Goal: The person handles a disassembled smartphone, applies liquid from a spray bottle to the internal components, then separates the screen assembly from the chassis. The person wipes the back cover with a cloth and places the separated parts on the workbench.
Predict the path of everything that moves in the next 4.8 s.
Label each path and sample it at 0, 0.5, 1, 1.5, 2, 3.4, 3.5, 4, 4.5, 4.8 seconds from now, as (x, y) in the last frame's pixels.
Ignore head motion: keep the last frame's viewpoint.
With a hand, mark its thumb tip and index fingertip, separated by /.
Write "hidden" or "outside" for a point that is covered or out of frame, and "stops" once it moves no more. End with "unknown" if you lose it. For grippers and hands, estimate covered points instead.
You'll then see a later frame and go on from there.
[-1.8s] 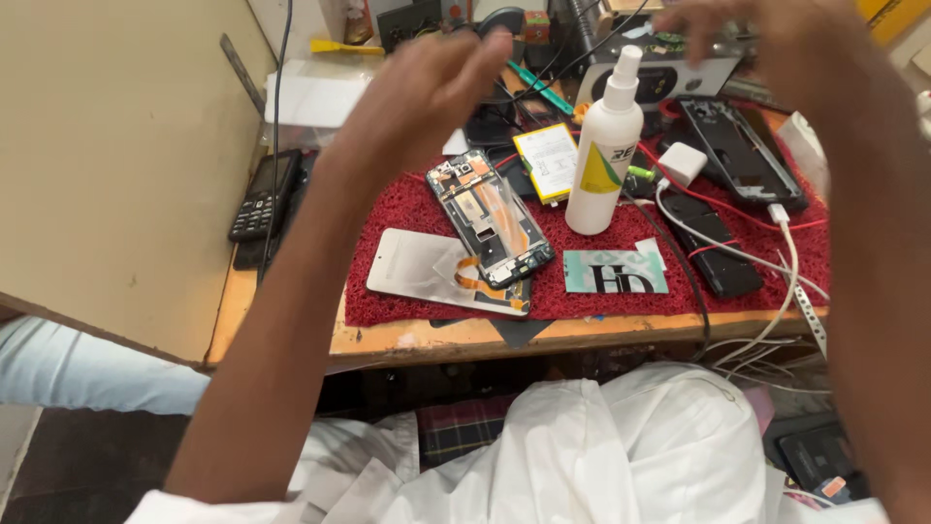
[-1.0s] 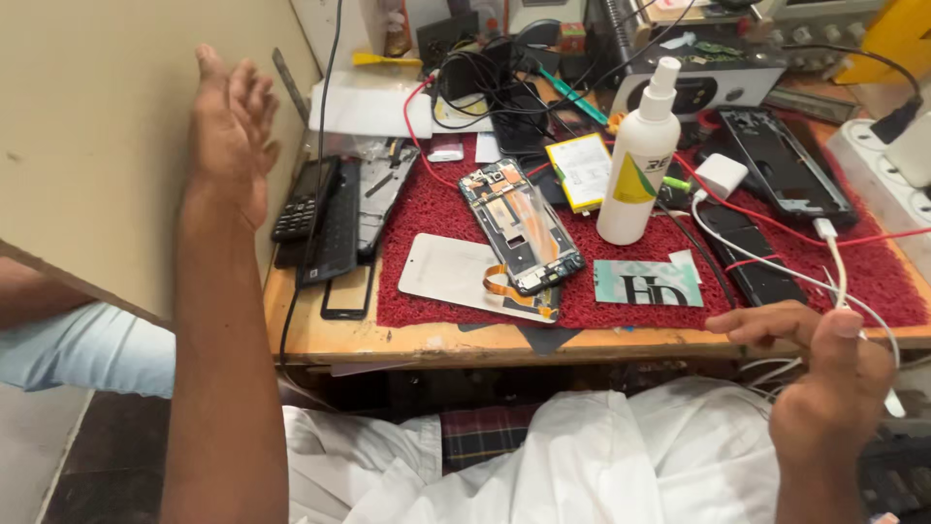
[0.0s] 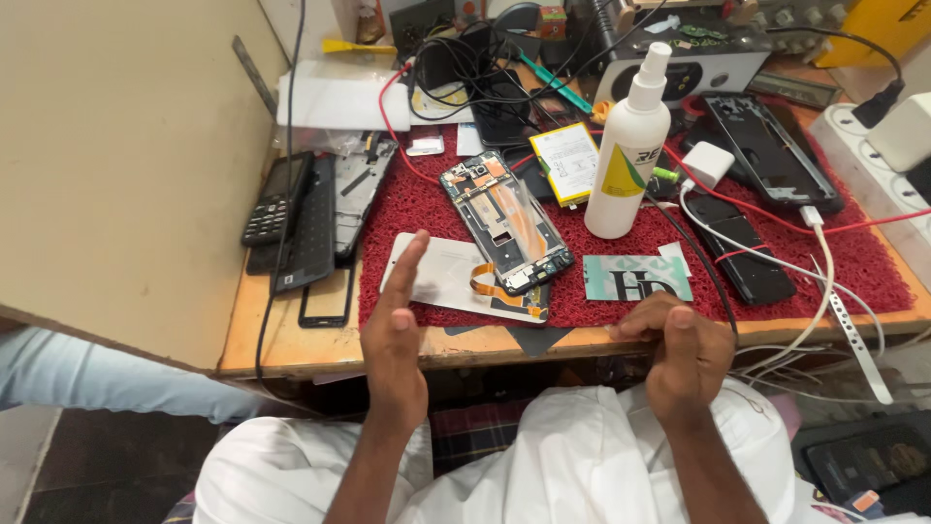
open smartphone chassis: (506, 221) (506, 221) (506, 221) (506, 221) (485, 201) (483, 161) stops
white-backed screen assembly with orange flex cable: (465, 278) (465, 278) (465, 278) (465, 278) (465, 278) (470, 277) (472, 278) (484, 290) (486, 279) (486, 279)
clear plastic film strip: hidden hidden hidden hidden hidden (463, 194) (459, 193) (440, 189) stops
left hand: (394, 308)/(415, 238) (386, 355)/(413, 295) (463, 485)/(448, 456) (384, 431)/(379, 422) (497, 406)/(493, 383) (441, 298)/(431, 275) (440, 298)/(432, 277) (444, 306)/(437, 283) (459, 305)/(427, 222) (467, 311)/(436, 224)
right hand: (682, 306)/(627, 330) (697, 319)/(636, 348) (612, 429)/(587, 395) (611, 402)/(606, 376) (468, 247)/(495, 168) (457, 173)/(460, 159) (423, 103)/(422, 42) (637, 307)/(635, 295) (770, 360)/(767, 368) (884, 295)/(886, 299)

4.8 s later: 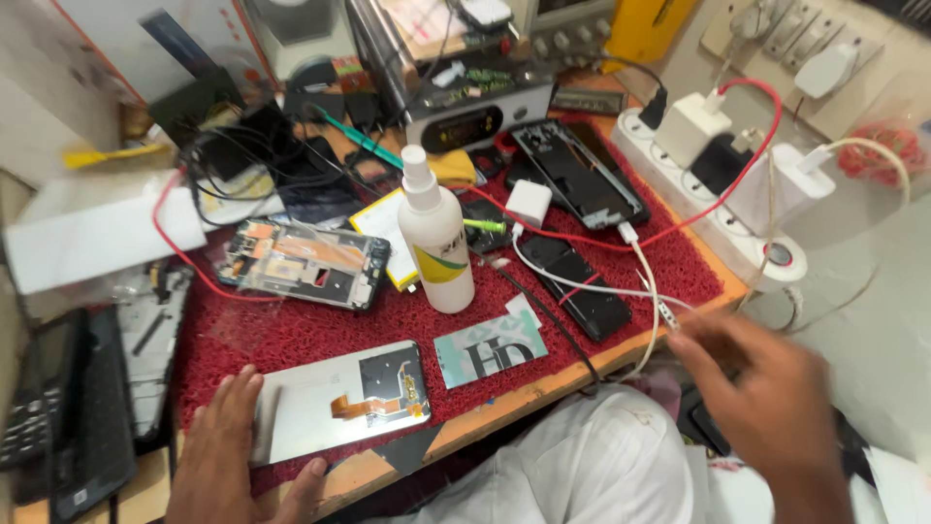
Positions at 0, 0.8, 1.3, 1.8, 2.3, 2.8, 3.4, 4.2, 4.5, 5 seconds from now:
light green cleaning cloth: hidden outside (138, 86) (225, 253) (315, 425) (316, 419) (418, 415) (266, 403) (359, 382) (403, 409)
teal HD card: (490, 349) (490, 349) (490, 349) (490, 349) (490, 349) (490, 349) (490, 349) (469, 362) stops
left hand: (316, 462)/(248, 378) (314, 394)/(297, 371) (321, 405)/(303, 378) (235, 492)/(164, 410) (243, 497)/(167, 417) (255, 483)/(184, 403) (254, 487)/(184, 411) (250, 476)/(147, 399) (249, 479)/(152, 402) (238, 491)/(150, 410)
right hand: (688, 336)/(692, 334) outside unknown

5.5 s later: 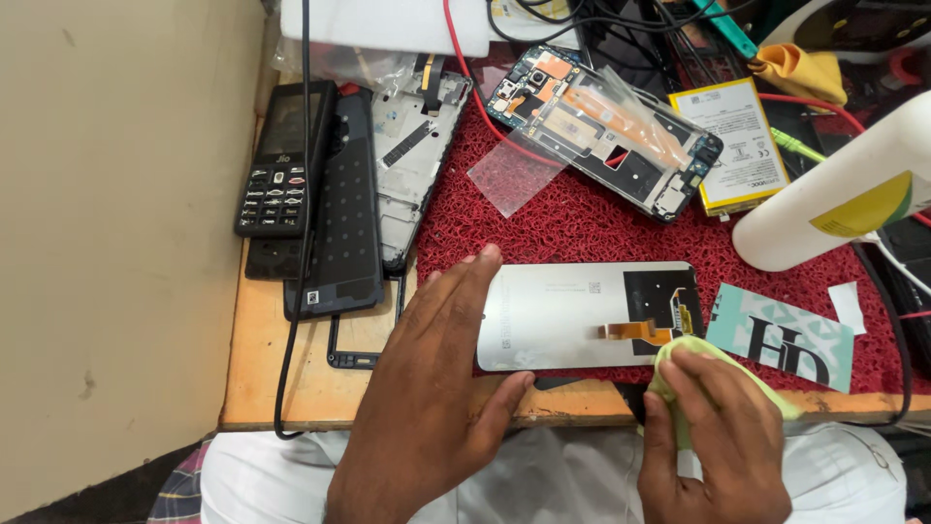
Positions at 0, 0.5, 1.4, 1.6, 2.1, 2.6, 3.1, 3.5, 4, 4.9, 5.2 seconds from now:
light green cleaning cloth: (710, 376) (636, 380) (532, 389) (533, 491) outside outside outside (531, 500) (630, 293) outside outside
left hand: (526, 379)/(485, 249) (523, 381)/(490, 253) (493, 413)/(476, 273) (502, 505)/(503, 410) outside/(537, 512) (558, 501)/(560, 471) (564, 516)/(567, 487) outside/(523, 492) (582, 311)/(631, 284) outside outside
right hand: (652, 396)/(658, 369) (534, 435)/(549, 361) (505, 476)/(497, 427) (588, 523)/(574, 477) (563, 467)/(605, 359) (480, 471)/(538, 349) (521, 464)/(587, 348) (620, 504)/(626, 435) (681, 404)/(691, 361) (491, 475)/(517, 366) (541, 460)/(573, 359)

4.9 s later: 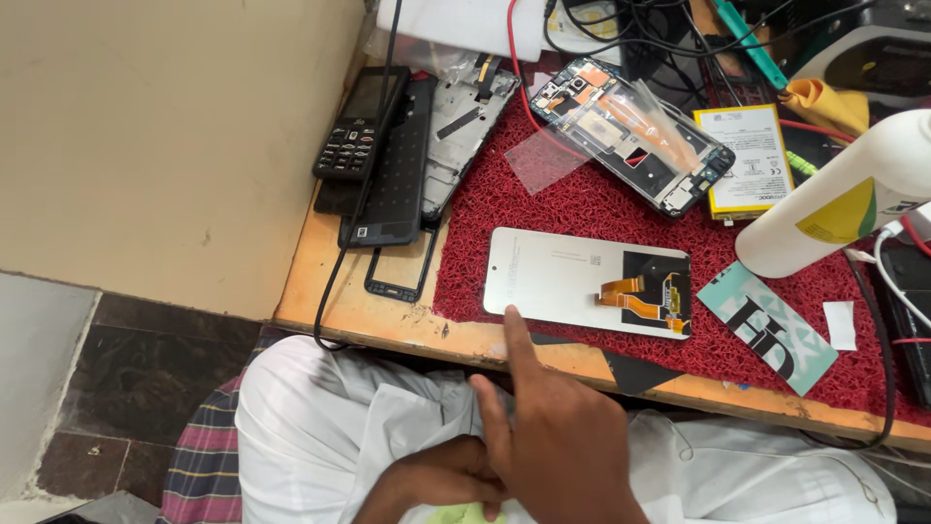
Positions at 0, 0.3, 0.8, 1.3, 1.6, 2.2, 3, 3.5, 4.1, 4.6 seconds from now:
white-backed screen assembly with orange flex cable: (588, 284) (588, 284) (588, 284) (588, 284) (583, 281) (582, 280) (589, 284) (609, 297) stops
light green cleaning cloth: (463, 514) (467, 513) (557, 231) (717, 280) (653, 265) (628, 333) (593, 427) (593, 437) (617, 434) (555, 442)
left hand: (508, 493)/(498, 508) (513, 490)/(492, 509) (527, 255)/(551, 228) (544, 281)/(547, 185) (505, 343)/(467, 251) (500, 328)/(430, 245) (518, 342)/(534, 224) (545, 359)/(523, 246) (541, 363)/(516, 256) (541, 361)/(509, 250)
right hand: (477, 382)/(513, 301) (522, 386)/(563, 309) (738, 353)/(758, 322) (716, 295)/(718, 250) (656, 278)/(655, 253) (489, 262)/(496, 253) (597, 421)/(620, 317) (593, 429)/(617, 328) (620, 425)/(629, 321) (576, 437)/(577, 327)

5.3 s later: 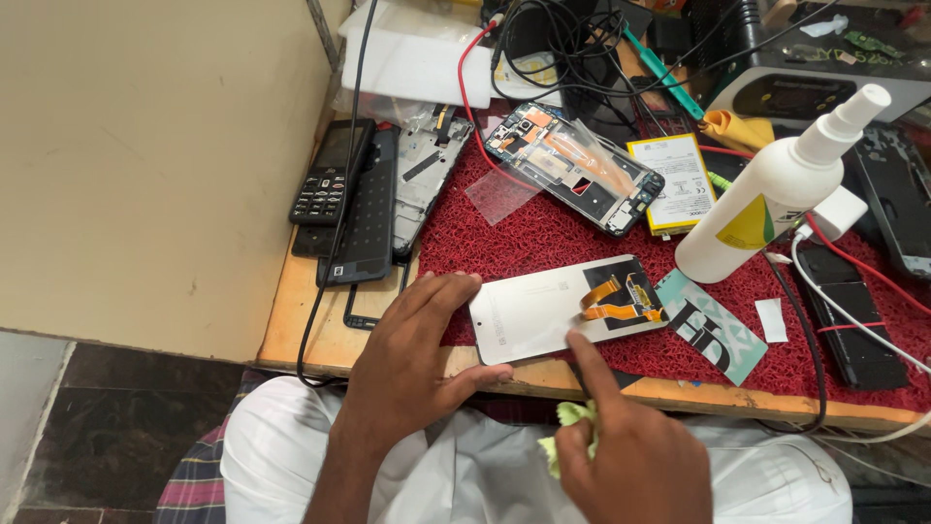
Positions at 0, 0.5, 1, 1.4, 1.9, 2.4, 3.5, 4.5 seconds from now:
light green cleaning cloth: (567, 434) (642, 366) (540, 369) (627, 277) (530, 287) (597, 448) (512, 455) (496, 463)
left hand: (506, 375)/(469, 276) (507, 377)/(471, 278) (507, 375)/(473, 277) (504, 377)/(468, 274) (501, 380)/(454, 260) (499, 375)/(449, 256) (498, 373)/(462, 259) (497, 375)/(465, 259)
right hand: (574, 431)/(570, 324) (646, 358)/(660, 335) (544, 377)/(542, 346) (629, 275)/(632, 257) (542, 276)/(537, 270) (592, 431)/(596, 328) (528, 444)/(509, 345) (516, 451)/(505, 349)

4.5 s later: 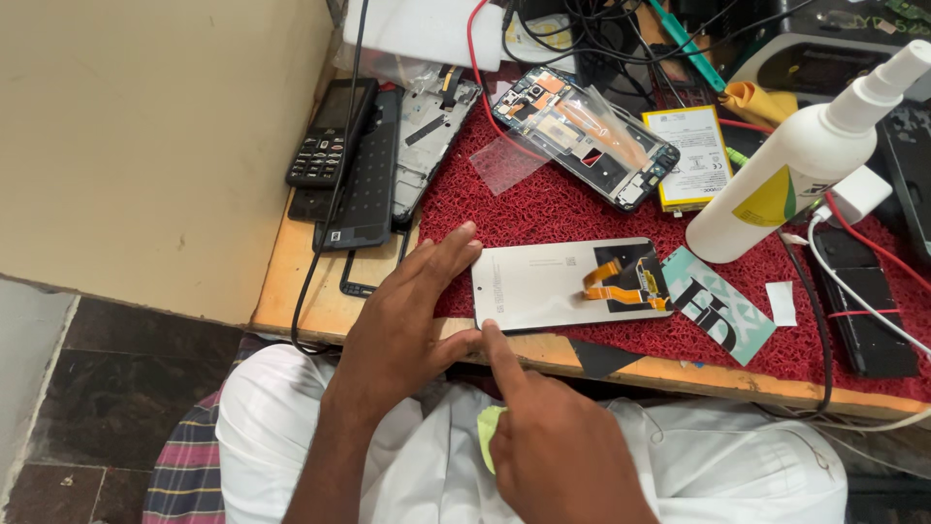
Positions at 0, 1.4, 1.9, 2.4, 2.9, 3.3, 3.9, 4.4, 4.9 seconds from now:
light green cleaning cloth: (490, 435) (464, 322) (656, 273) (645, 300) (589, 402) (532, 403) (498, 436) (495, 423) (504, 442)
left hand: (496, 347)/(467, 224) (478, 339)/(441, 206) (501, 349)/(453, 208) (503, 346)/(455, 208) (506, 348)/(460, 212) (506, 343)/(461, 214) (504, 349)/(464, 213) stops
right hand: (512, 424)/(505, 321) (497, 380)/(481, 350) (652, 291)/(662, 256) (606, 327)/(609, 308) (609, 414)/(610, 318) (545, 426)/(545, 318) (526, 440)/(522, 321) (519, 436)/(516, 316) (542, 448)/(536, 330)

